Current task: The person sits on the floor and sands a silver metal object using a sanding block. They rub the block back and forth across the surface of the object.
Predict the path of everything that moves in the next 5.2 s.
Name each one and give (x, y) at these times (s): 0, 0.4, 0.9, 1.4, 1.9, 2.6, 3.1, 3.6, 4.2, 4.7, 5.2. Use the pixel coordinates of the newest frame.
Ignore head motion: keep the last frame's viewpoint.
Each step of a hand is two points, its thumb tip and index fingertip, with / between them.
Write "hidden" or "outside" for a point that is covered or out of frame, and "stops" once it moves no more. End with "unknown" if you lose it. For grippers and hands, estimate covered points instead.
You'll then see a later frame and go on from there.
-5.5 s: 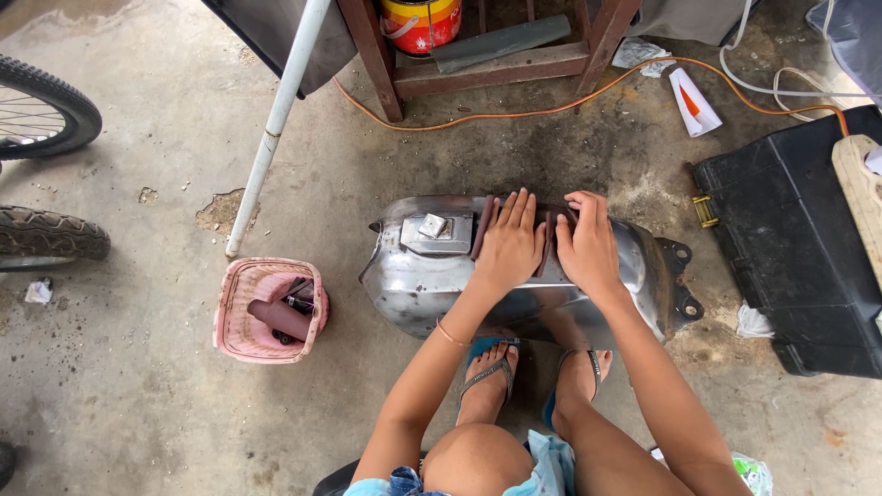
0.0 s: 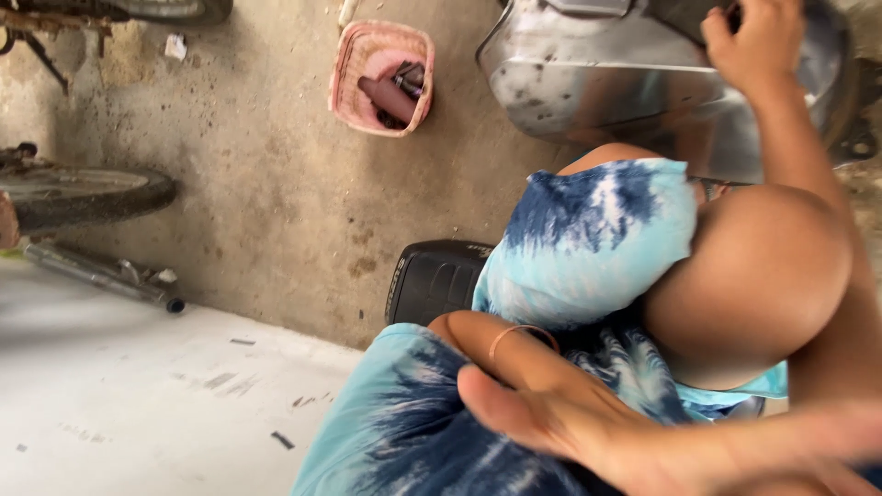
maroon sandpaper sheet: (682, 17) (682, 17) (682, 17) (682, 17) (656, 29) (654, 1) (652, 33) (649, 48) (656, 23) (656, 10) (659, 6)
left hand: (570, 428)/(707, 444) (556, 318)/(784, 328) outside outside (703, 1)/outside outside (707, 16)/outside outside (693, 8)/outside outside outside
right hand: (726, 15)/(738, 11) (705, 24)/(702, 0) (701, 14)/outside (679, 35)/(678, 10) outside outside outside stops

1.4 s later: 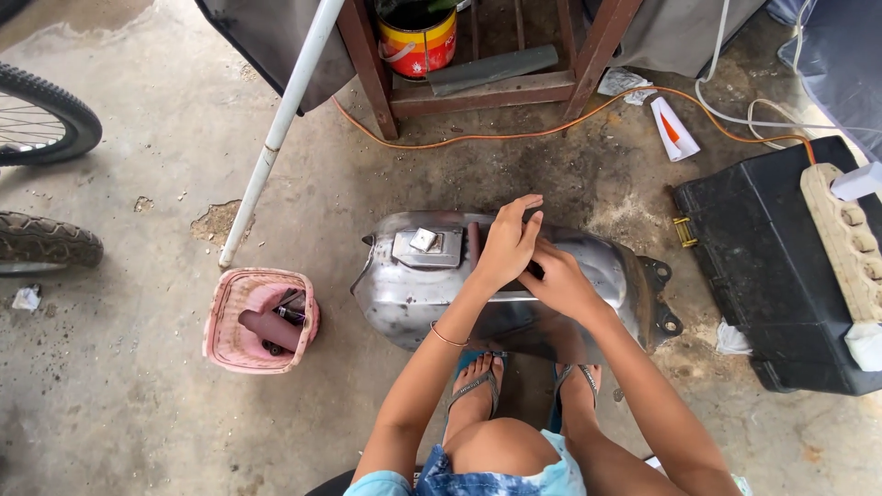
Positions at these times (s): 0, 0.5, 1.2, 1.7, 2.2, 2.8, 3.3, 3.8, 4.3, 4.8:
maroon sandpaper sheet: (496, 248) (499, 268) (496, 233) (496, 274) (501, 272) (498, 266) (499, 242) (500, 241) (499, 282) (497, 251)
left hand: (536, 215)/(539, 196) (528, 245)/(519, 221) (530, 218)/(496, 197) (533, 260)/(505, 227) (528, 224)/(512, 201) (522, 253)/(513, 222) (523, 224)/(512, 206) (523, 221)/(511, 203) (524, 265)/(516, 231) (524, 235)/(515, 210)
right hand: (519, 268)/(513, 249) (536, 248)/(530, 244) (550, 235)/(545, 222) stops

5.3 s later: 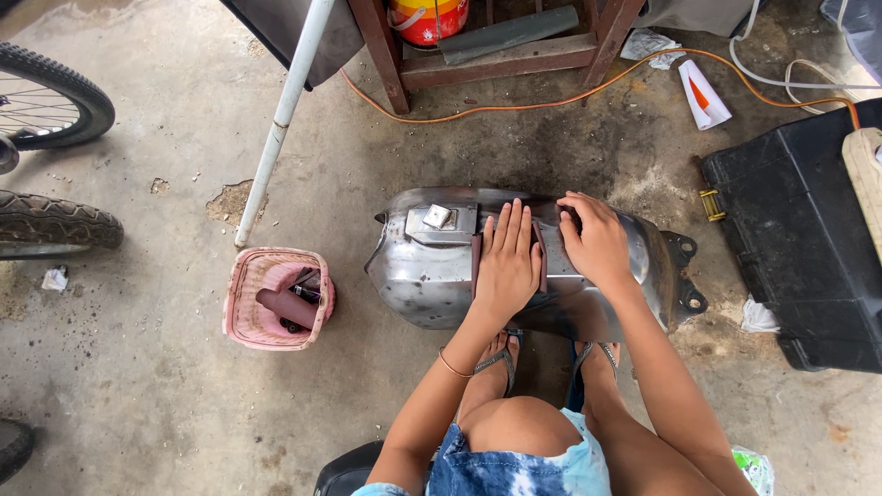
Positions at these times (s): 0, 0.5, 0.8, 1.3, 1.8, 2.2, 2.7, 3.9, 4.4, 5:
maroon sandpaper sheet: (509, 263) (513, 222) (516, 220) (513, 258) (514, 225) (512, 255) (510, 239) (518, 219) (516, 242) (519, 220)
left hand: (536, 243)/(527, 208) (541, 205)/(531, 182) (542, 203)/(530, 181) (541, 239)/(533, 205) (542, 207)/(532, 183) (540, 236)/(531, 201) (541, 221)/(530, 191) (546, 203)/(533, 182) (544, 224)/(533, 194) (547, 205)/(534, 184)

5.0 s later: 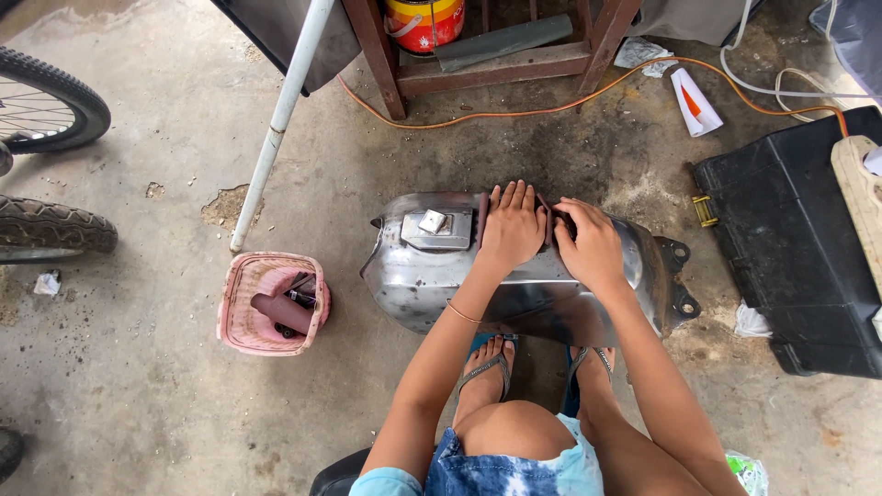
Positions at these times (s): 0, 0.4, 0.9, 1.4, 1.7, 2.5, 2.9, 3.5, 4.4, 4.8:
maroon sandpaper sheet: (514, 223) (514, 245) (514, 246) (514, 246) (512, 273) (516, 223) (511, 253) (511, 215) (510, 234) (510, 217)
left hand: (542, 208)/(529, 188) (542, 227)/(531, 198) (542, 229)/(533, 200) (543, 230)/(532, 199) (541, 255)/(533, 218) (545, 209)/(532, 189) (539, 236)/(531, 205) (538, 202)/(525, 187) (537, 218)/(527, 194) (538, 203)/(523, 188)

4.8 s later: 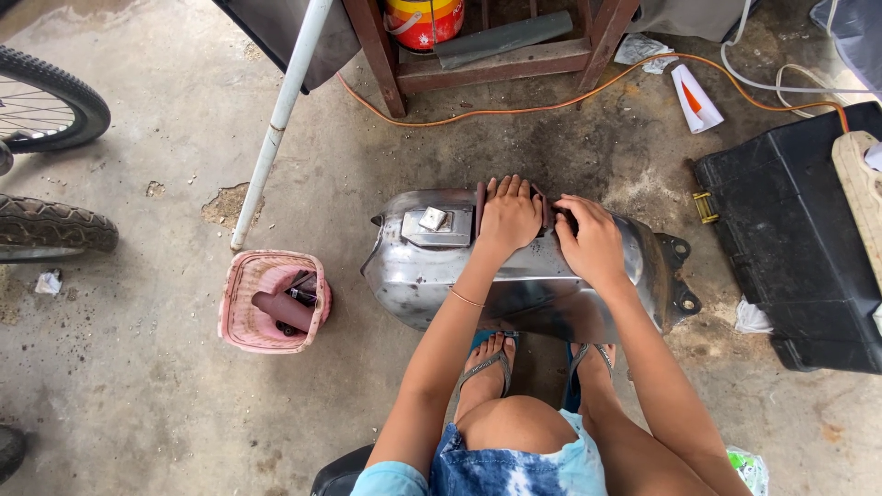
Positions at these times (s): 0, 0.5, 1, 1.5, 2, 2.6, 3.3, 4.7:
maroon sandpaper sheet: (511, 212) (509, 252) (507, 215) (503, 257) (506, 216) (507, 241) (511, 207) (508, 204)
left hand: (539, 197)/(524, 182) (536, 233)/(528, 203) (536, 201)/(524, 182) (531, 236)/(525, 205) (536, 200)/(525, 183) (535, 222)/(526, 194) (539, 192)/(527, 176) (538, 188)/(525, 176)

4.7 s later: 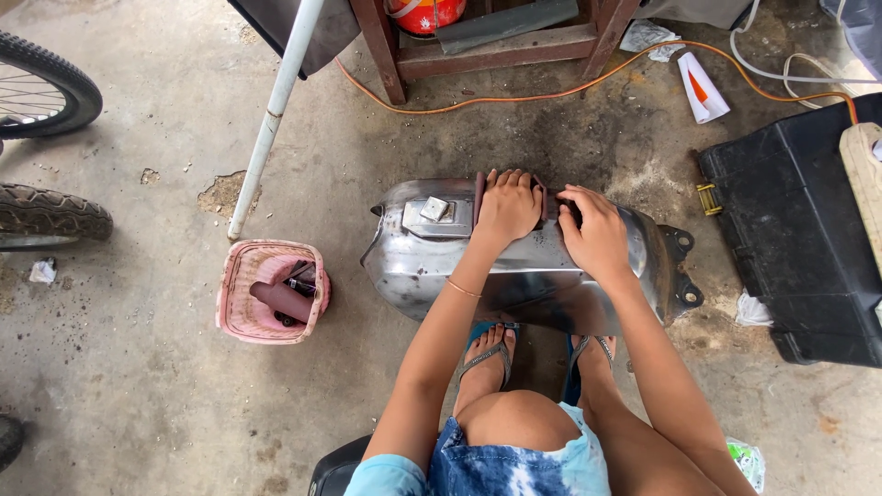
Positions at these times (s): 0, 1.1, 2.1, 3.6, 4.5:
maroon sandpaper sheet: (510, 203) (509, 210) (507, 246) (508, 218) (511, 253)
left hand: (540, 187)/(527, 174) (538, 191)/(526, 178) (536, 224)/(526, 195) (535, 200)/(522, 181) (538, 231)/(528, 201)

